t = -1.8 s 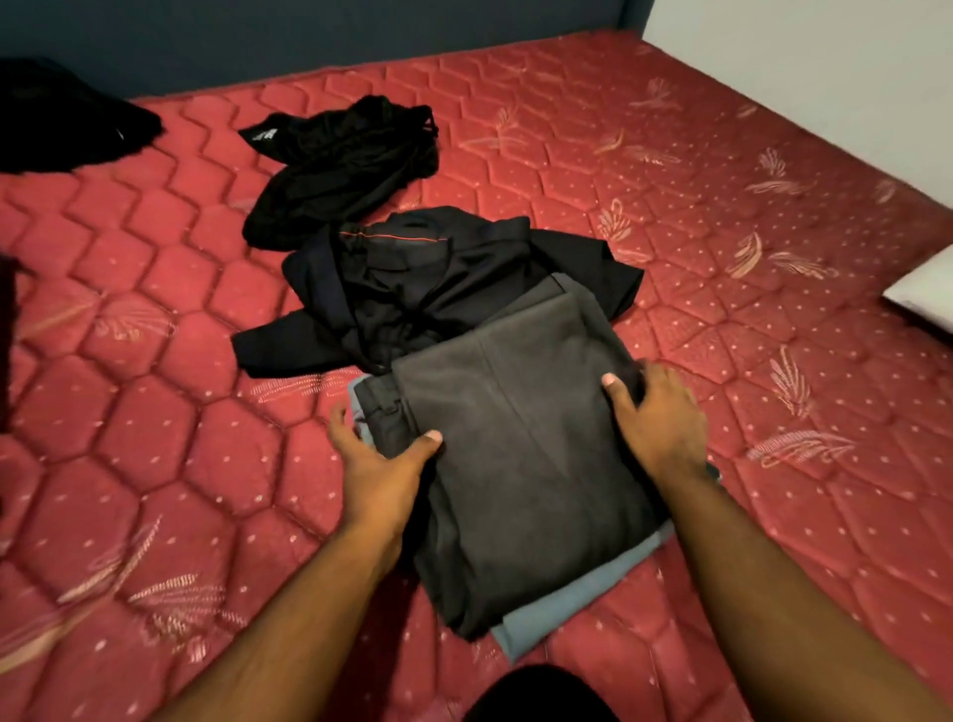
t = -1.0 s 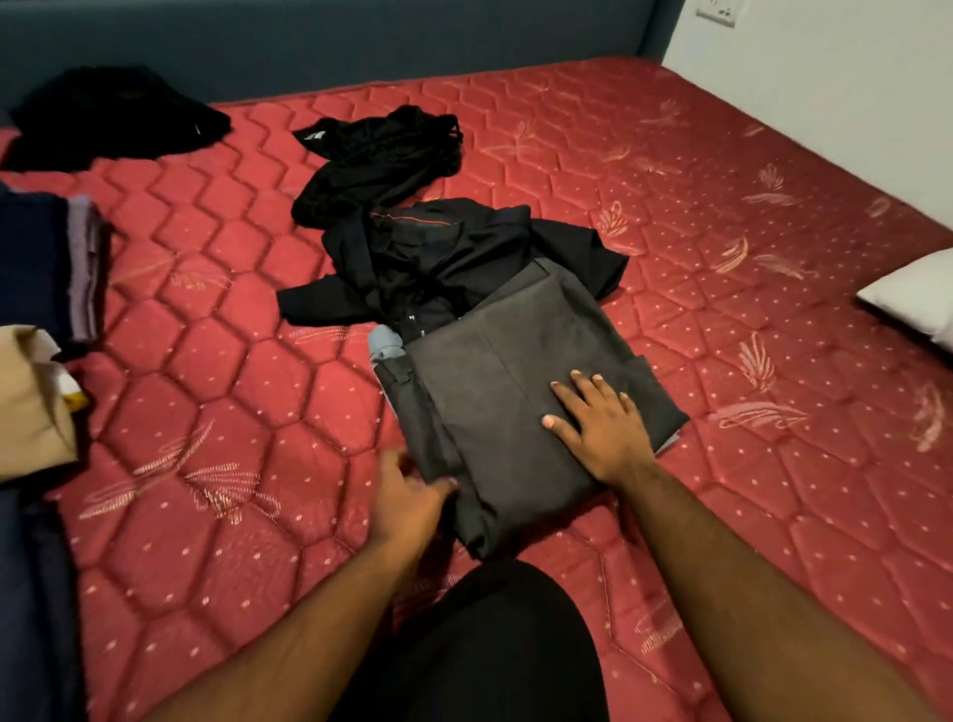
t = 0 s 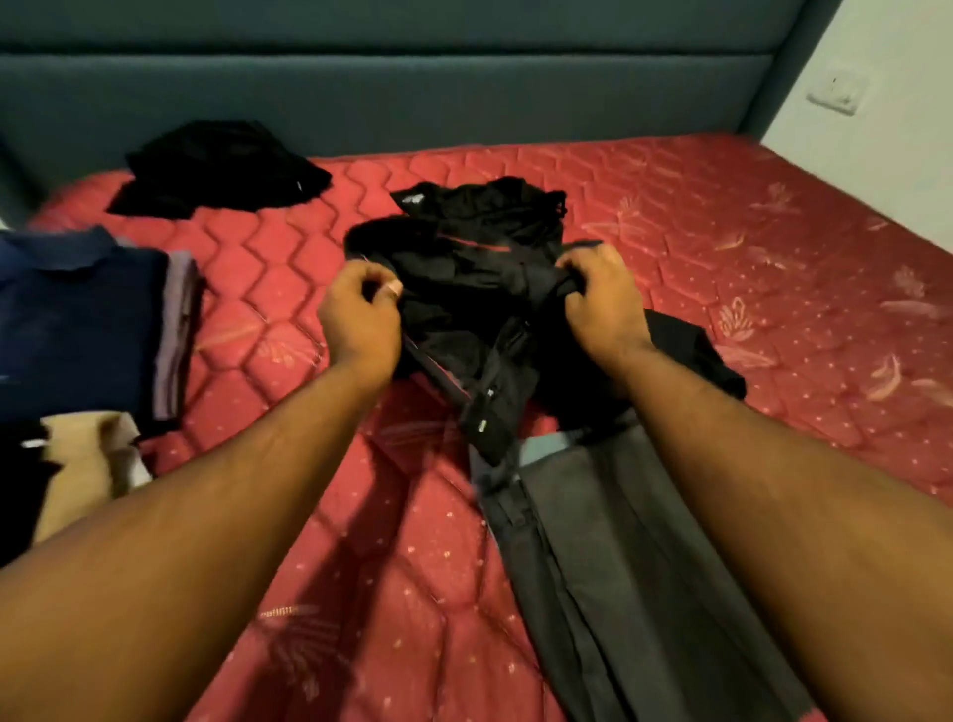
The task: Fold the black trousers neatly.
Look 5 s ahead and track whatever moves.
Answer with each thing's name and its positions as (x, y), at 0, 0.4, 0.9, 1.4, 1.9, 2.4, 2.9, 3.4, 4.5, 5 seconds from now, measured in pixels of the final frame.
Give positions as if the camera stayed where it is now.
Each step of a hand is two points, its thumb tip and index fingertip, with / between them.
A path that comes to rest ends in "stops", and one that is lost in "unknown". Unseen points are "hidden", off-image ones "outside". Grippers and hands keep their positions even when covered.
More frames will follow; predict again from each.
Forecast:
black trousers: (491, 313) (194, 445) (259, 576) (243, 595) outside hidden hidden hidden hidden hidden
left hand: (391, 292)/(395, 283) (118, 676)/(127, 644) outside/(192, 667) (195, 720)/(262, 624) outside unknown
right hand: (581, 298)/(558, 267) (302, 532)/(250, 482) outside/(390, 665) outside/(334, 703) outside unknown

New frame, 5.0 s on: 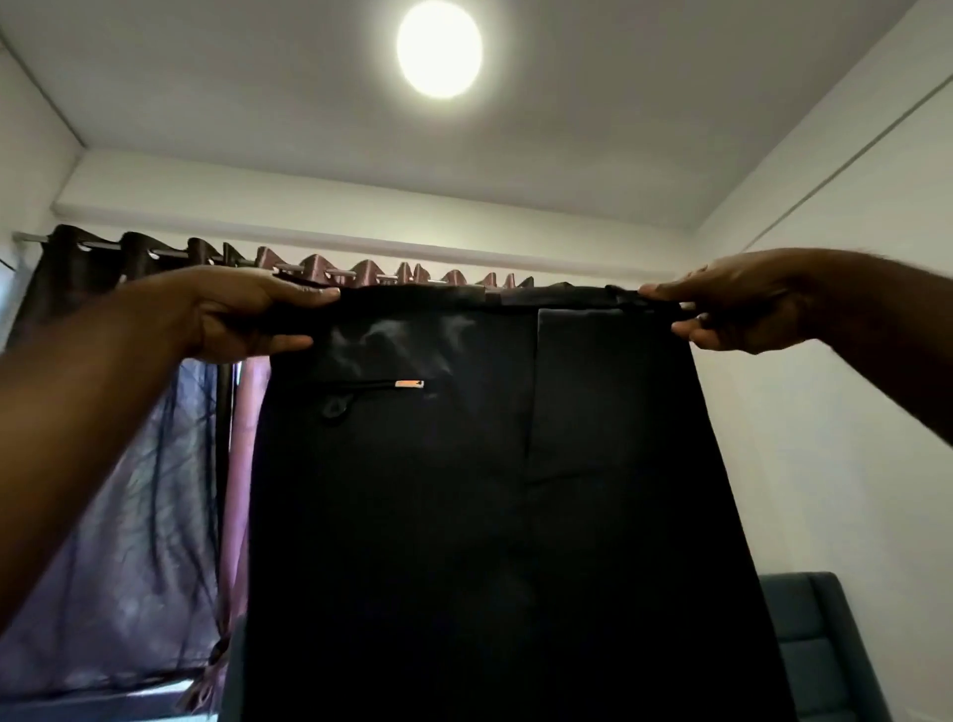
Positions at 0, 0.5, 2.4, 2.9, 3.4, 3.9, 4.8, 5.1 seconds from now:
black trousers: (499, 521) (515, 619) hidden outside outside outside outside outside
left hand: (347, 301)/(344, 303) (408, 411)/(388, 403) unknown
right hand: (642, 294)/(643, 309) (599, 411)/(602, 406) unknown

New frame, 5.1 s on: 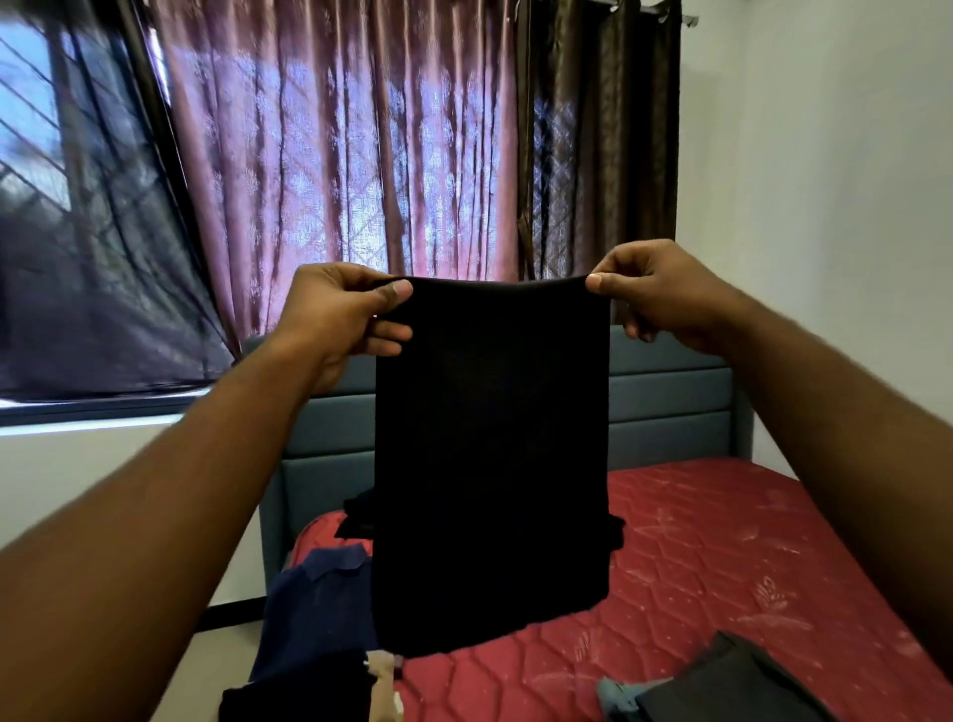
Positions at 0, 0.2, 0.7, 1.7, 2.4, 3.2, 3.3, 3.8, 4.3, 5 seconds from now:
black trousers: (491, 462) (483, 450) (505, 631) outside outside outside outside outside outside outside
left hand: (409, 289)/(403, 291) (397, 269)/(388, 271) (458, 491)/(461, 487) (465, 709)/(455, 704) outside (472, 638)/(480, 617) (476, 636)/(483, 613) (476, 583)/(478, 579) outside outside
right hand: (589, 283)/(595, 294) (604, 269)/(604, 277) (558, 502)/(559, 501) (543, 704)/(556, 694) outside (544, 657)/(534, 651) (539, 646)/(529, 632) (543, 580)/(538, 576) outside outside

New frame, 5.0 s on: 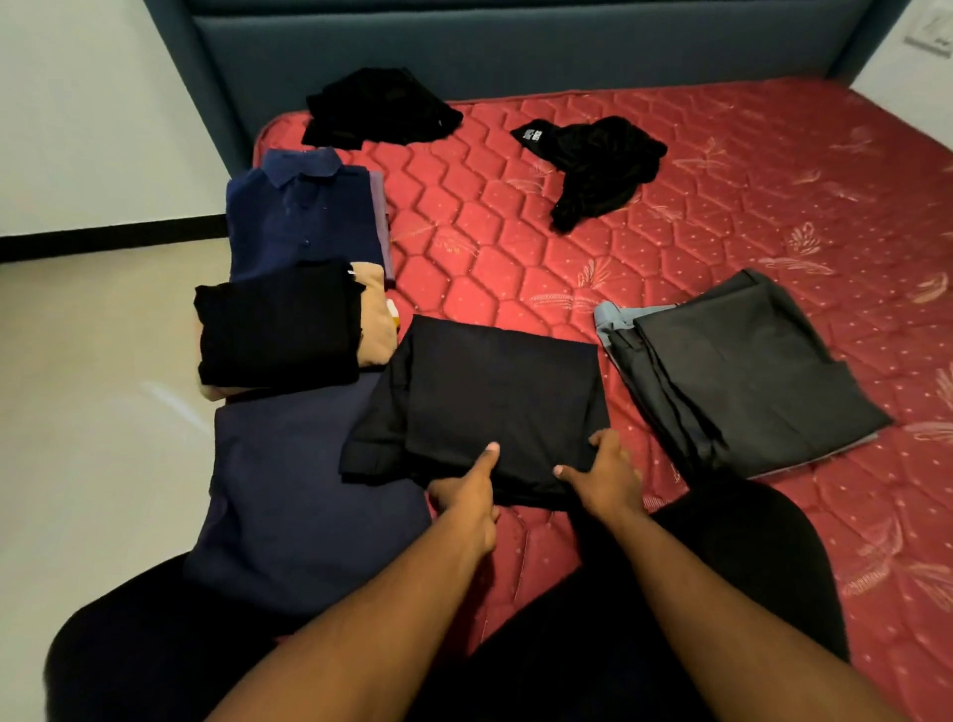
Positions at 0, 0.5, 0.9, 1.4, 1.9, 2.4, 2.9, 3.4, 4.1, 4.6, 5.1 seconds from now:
black trousers: (491, 409) (510, 424) (565, 365) (740, 386) (748, 371) stops
black shorts with white logo: (599, 164) (599, 164) (599, 164) (599, 164) (599, 164) (599, 164) (594, 165) (555, 264) (525, 372) (501, 385) (492, 415)
left hand: (499, 440)/(467, 461) (480, 425)/(443, 397) (525, 322)/(522, 281) (698, 366)/(674, 311) (760, 386)/(751, 331) (647, 308)/(616, 273) (549, 278)/(529, 253) (504, 373)/(514, 352) (471, 526)/(499, 501) (363, 456)/(390, 449) (486, 508)/(493, 450)
right hand: (554, 470)/(584, 453) (557, 387)/(585, 378) (631, 343)/(623, 333) (782, 422)/(754, 420) (813, 392)/(859, 370) (665, 313)/(669, 288) (559, 223)/(563, 201) (523, 375)/(518, 367) (539, 455)/(510, 440) (612, 433)/(612, 421) (552, 516)/(528, 492)

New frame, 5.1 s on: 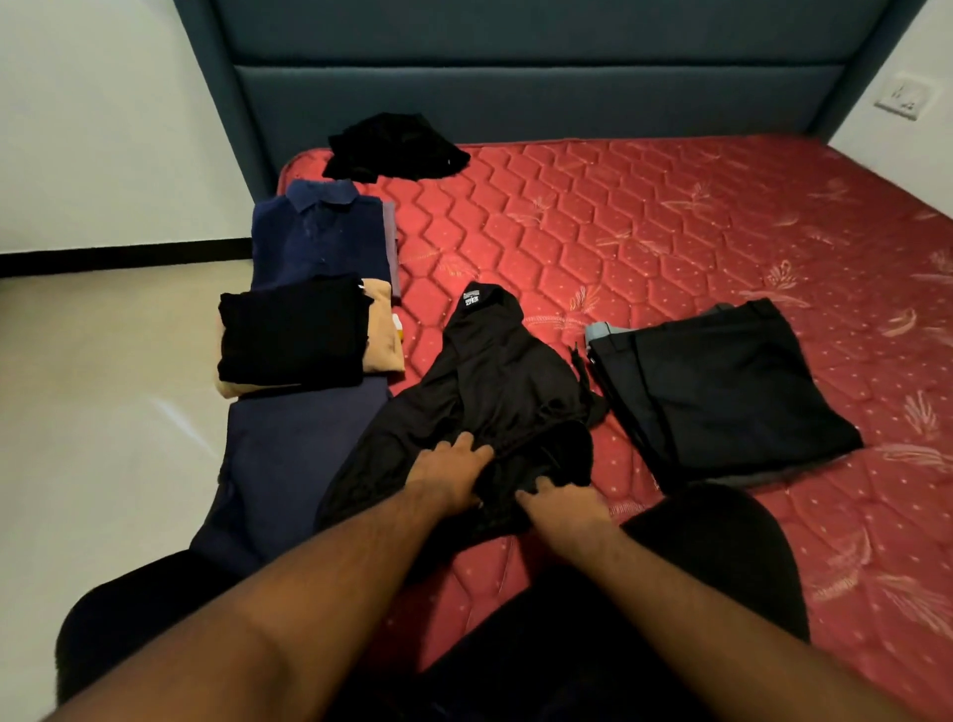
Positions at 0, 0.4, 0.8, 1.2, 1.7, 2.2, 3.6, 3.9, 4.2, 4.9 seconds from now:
black shorts with white logo: (484, 417) (493, 417) (483, 312) (456, 123) (498, 217) (524, 212) (467, 337) (463, 352) (477, 288) (469, 198)
left hand: (475, 504)/(484, 451) (445, 462)/(482, 437) (301, 117)/(309, 124) outside (237, 22)/(296, 58) (265, 107)/(287, 70) (510, 388)/(500, 299) (476, 318)/(484, 207) (390, 279)/(404, 241) outside
right hand: (536, 511)/(515, 490) (464, 554)/(456, 518) (612, 337)/(599, 327) (675, 71)/(725, 62) (697, 149)/(670, 114) (665, 194)/(698, 166) (506, 359)/(505, 293) (503, 315)/(486, 226) (535, 165)/(528, 100) outside

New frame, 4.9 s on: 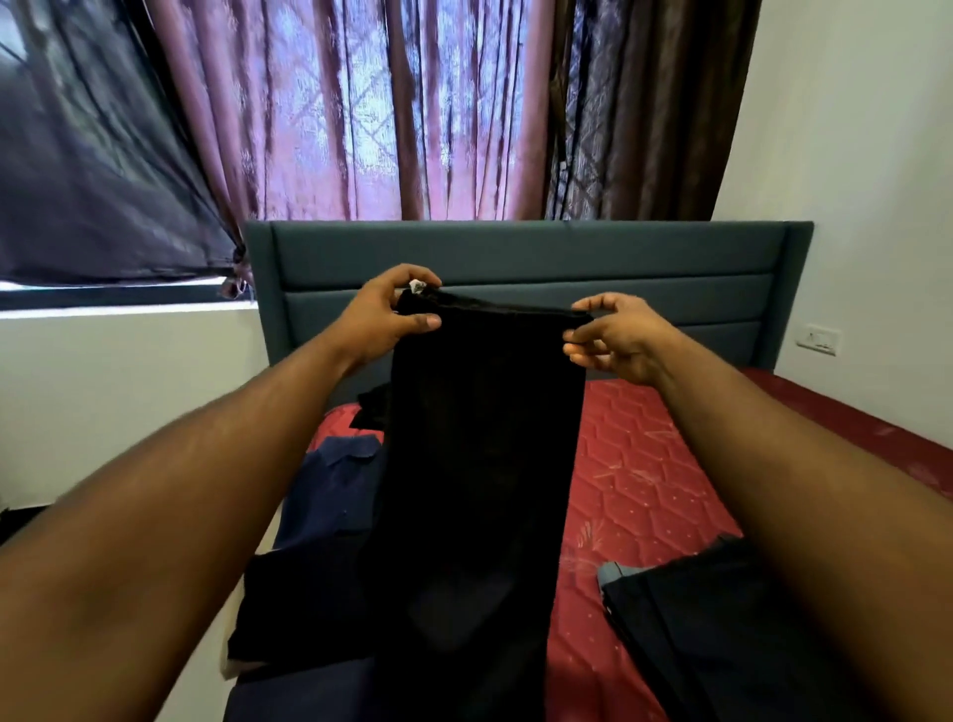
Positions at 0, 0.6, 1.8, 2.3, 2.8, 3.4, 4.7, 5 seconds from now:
black shorts with white logo: (476, 491) (522, 530) (508, 650) (325, 693) outside hidden hidden hidden
long crumpled black garment: (372, 406) (372, 406) (372, 406) (372, 406) (372, 406) (372, 406) (437, 411) (489, 452)
left hand: (436, 325)/(441, 289) (452, 557)/(452, 532) (471, 643)/(473, 644) outside/(249, 675) outside (384, 467)/(373, 428) (402, 460)/(400, 446) (517, 613)/(536, 586)
right hand: (574, 344)/(574, 309) (610, 576)/(602, 545) (540, 639)/(537, 635) (406, 699)/(405, 649) outside (386, 490)/(389, 477) (514, 505)/(514, 499) (551, 662)/(556, 664)

